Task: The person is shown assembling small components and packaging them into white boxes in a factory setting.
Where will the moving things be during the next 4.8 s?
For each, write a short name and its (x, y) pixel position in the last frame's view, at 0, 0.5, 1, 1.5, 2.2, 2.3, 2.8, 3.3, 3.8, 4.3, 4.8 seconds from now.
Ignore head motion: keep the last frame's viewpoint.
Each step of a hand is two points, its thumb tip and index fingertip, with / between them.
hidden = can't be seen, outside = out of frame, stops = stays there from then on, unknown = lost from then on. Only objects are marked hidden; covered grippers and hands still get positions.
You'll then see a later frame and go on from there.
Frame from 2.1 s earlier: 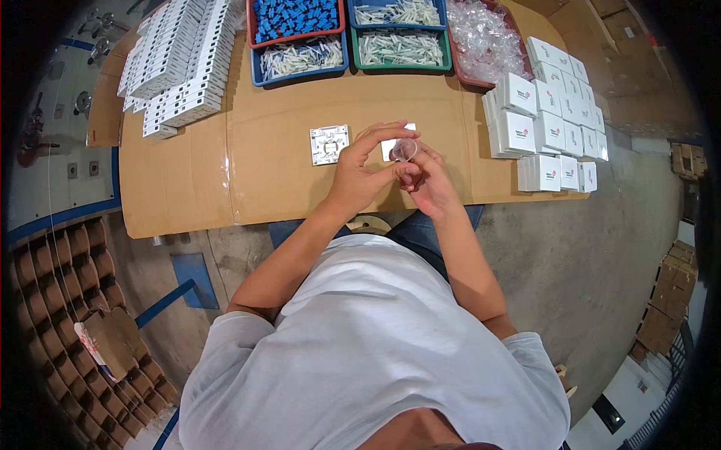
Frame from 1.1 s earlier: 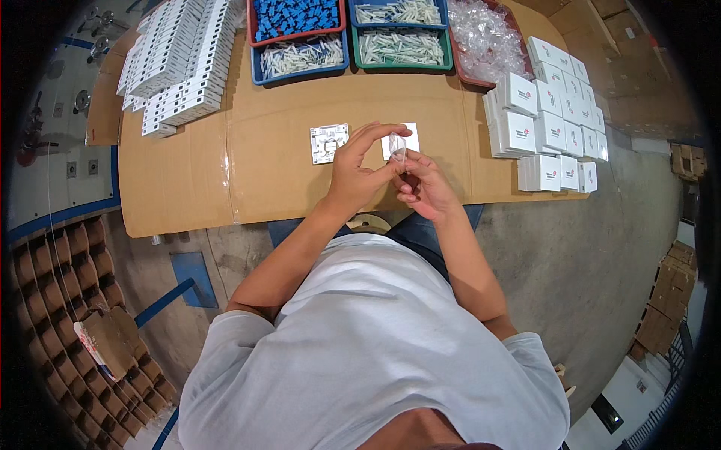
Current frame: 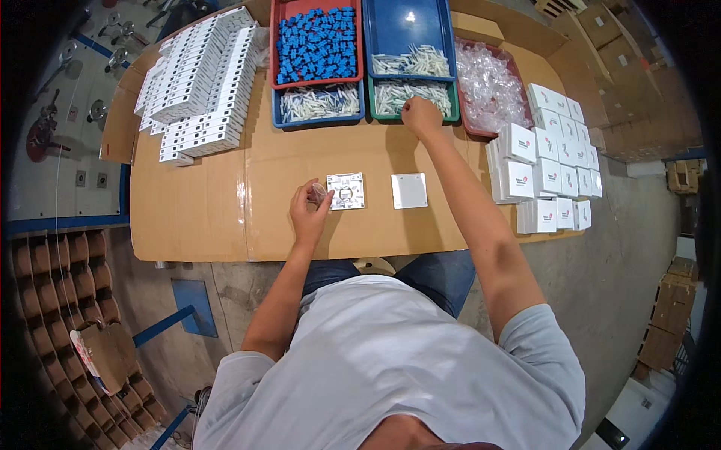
small clear zip bag: (318, 195) (321, 193) (318, 196) (341, 198) (335, 189) (333, 186) (326, 184) (326, 183) (302, 197) (311, 196) (312, 196)
small white plastic piece: hidden hidden (429, 97) (372, 188) (379, 181) (385, 181) (390, 182) (389, 183) (401, 175) (425, 101) hidden
left hand: (330, 193)/(317, 182) (335, 194)/(320, 182) (335, 194)/(321, 180) (353, 204)/(341, 182) (344, 188)/(341, 172) (327, 178)/(340, 168) (303, 172)/(339, 167) (300, 174)/(340, 168) (289, 187)/(315, 189) (298, 181)/(324, 187) (299, 183)/(326, 190)
right hand: (406, 110)/(407, 109) (407, 106)/(415, 105) (425, 98)/(427, 97) (369, 190)/(368, 185) (374, 185)/(370, 180) (379, 182)/(376, 179) (382, 183)/(379, 180) (380, 185)/(377, 182) (393, 174)/(391, 171) (421, 103)/(421, 96) (428, 72)/(427, 71)

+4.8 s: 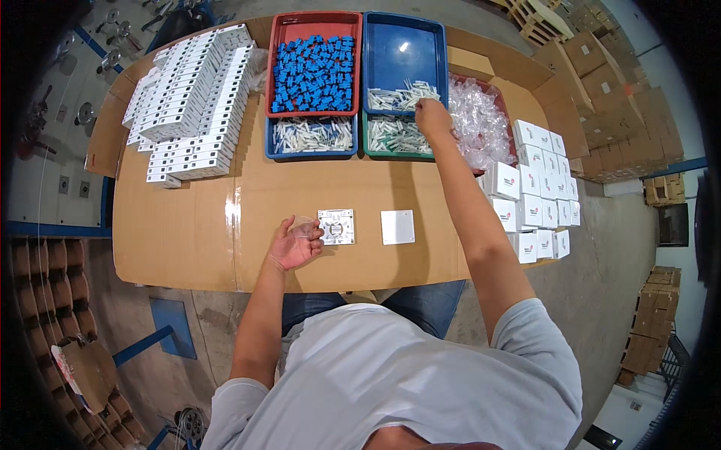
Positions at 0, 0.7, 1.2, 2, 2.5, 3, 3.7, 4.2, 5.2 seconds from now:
small clear zip bag: (302, 228) (304, 230) (305, 229) (318, 233) (337, 226) (335, 229) (338, 229) (336, 232) (294, 235)
small white plastic piece: hidden hidden (409, 98) (328, 211) (345, 215) hidden hidden hidden hidden
left hand: (289, 215)/(316, 223) (290, 215)/(317, 223) (291, 214)/(318, 223) (300, 222)/(336, 226) (321, 212)/(358, 214) (320, 211)/(354, 210) (324, 215)/(356, 215) (321, 219)/(350, 217) (278, 225)/(307, 229)
right hand: (419, 107)/(418, 105) (403, 104)/(400, 99) (409, 97)/(410, 94) (336, 211)/(334, 204) (351, 210)/(349, 207) (345, 218)/(344, 215) (337, 213)/(326, 210) (328, 225)/(333, 223) (338, 139)/(337, 134)

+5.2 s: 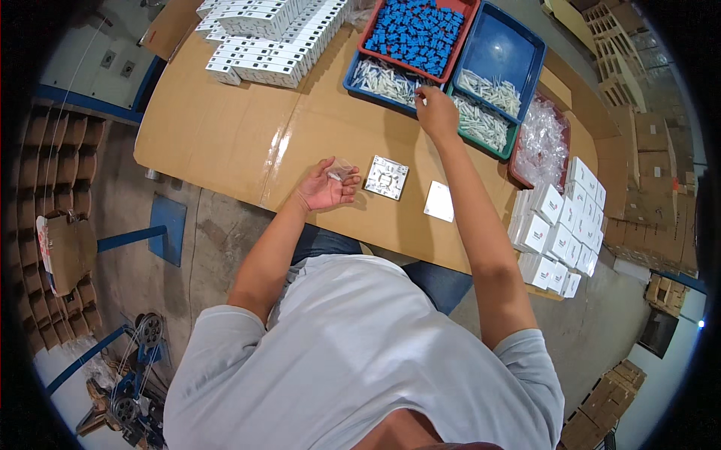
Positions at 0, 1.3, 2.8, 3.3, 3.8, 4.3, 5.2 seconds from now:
small clear zip bag: (340, 171) (379, 177) (403, 177) (412, 174) (409, 219) (403, 181) (411, 170)
small white plastic piece: (424, 100) (386, 170) hidden hidden hidden hidden hidden
left hand: (328, 156)/(356, 170) (367, 161)/(399, 172) (395, 162)/(417, 176) (402, 163)/(422, 174) (407, 206)/(417, 217) (390, 167)/(416, 180) (397, 155)/(423, 165)
right hand: (417, 99)/(418, 94) (400, 169)/(397, 164) (413, 173)/(407, 177) (466, 152)/(463, 149) (454, 120)/(458, 121) (462, 110)/(462, 111) (438, 157)/(438, 149)

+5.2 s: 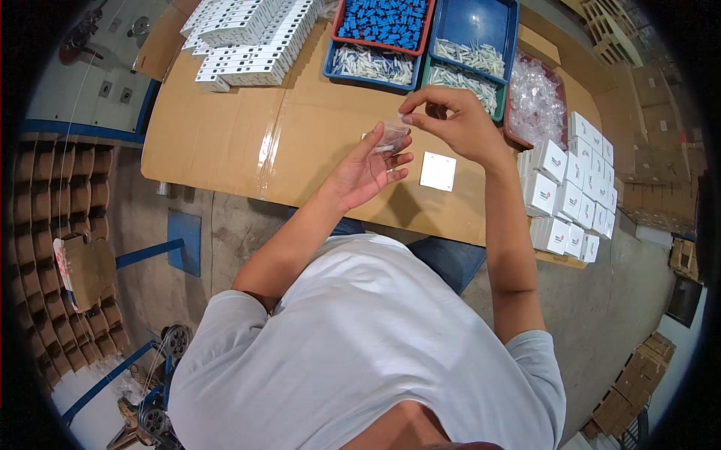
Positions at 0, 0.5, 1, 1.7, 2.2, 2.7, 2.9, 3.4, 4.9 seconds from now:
small clear zip bag: (391, 137) (390, 139) (393, 134) (396, 122) (388, 133) (391, 134) (394, 132) (375, 139) (331, 140)
left hand: (373, 124)/(403, 132) (372, 124)/(402, 130) (373, 122)/(405, 129) (403, 143)/(377, 105) (403, 142)/(397, 115) (406, 146)/(398, 112) (409, 146)/(402, 114) (385, 145)/(379, 124) (333, 136)/(337, 131)
right hand: (411, 117)/(410, 109) (403, 126)/(399, 118) (407, 138)/(405, 127) (405, 132)/(400, 130) (403, 142)/(396, 136) (414, 134)/(408, 129) (416, 132)/(411, 126) (424, 115)/(416, 110) (496, 89)/(495, 87)

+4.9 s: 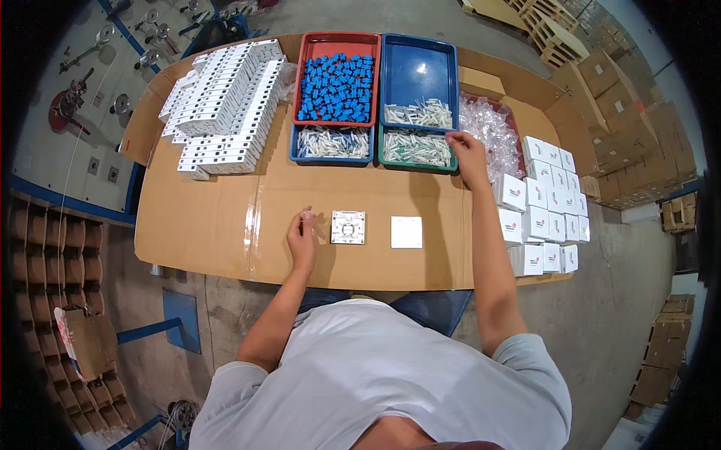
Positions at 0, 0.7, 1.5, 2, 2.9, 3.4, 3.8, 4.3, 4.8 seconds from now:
small clear zip bag: (306, 218) (374, 214) (376, 221) (375, 210) stops
small white plastic piece: (449, 136) (391, 195) hidden hidden hidden hidden hidden hidden hidden
left hand: (307, 215)/(311, 209) (358, 194)/(399, 202) (364, 196)/(400, 207) (371, 206)/(381, 208) (353, 203)/(358, 196) (355, 204)/(360, 197) (357, 201)/(356, 191) (359, 206)/(359, 200) (361, 208)/(362, 202)
right hand: (447, 139)/(446, 137) (411, 194)/(410, 188) (388, 224)/(386, 218) (387, 215)/(393, 210) (384, 199)/(381, 193) (382, 200)/(381, 190) (382, 201)/(379, 195) (383, 200)/(381, 194) (379, 206)/(377, 200)

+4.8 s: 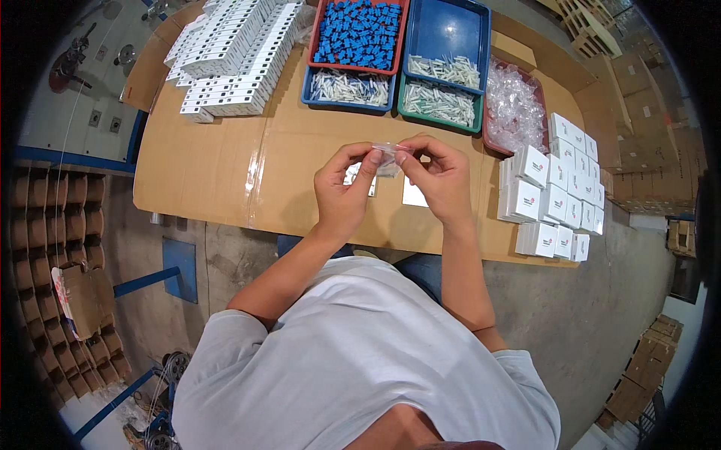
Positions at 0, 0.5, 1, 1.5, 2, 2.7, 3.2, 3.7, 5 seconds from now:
small clear zip bag: (386, 160) (389, 162) (389, 162) (386, 166) (389, 166) (391, 171) (404, 216) (365, 182) (359, 179)
left hand: (377, 156)/(378, 150) (381, 157)/(381, 149) (379, 157)/(377, 149) (378, 158)/(376, 151) (381, 159)/(378, 149) (385, 159)/(384, 153) (371, 198)/(373, 210) (357, 185)/(359, 176) (353, 196)/(352, 184)
right hand: (397, 156)/(395, 148) (400, 155)/(400, 152) (396, 157)/(398, 151) (391, 161)/(392, 155) (392, 159)/(394, 152) (398, 161)/(399, 159) (413, 213)/(405, 209) (373, 184)/(371, 180) (371, 185)/(371, 182)

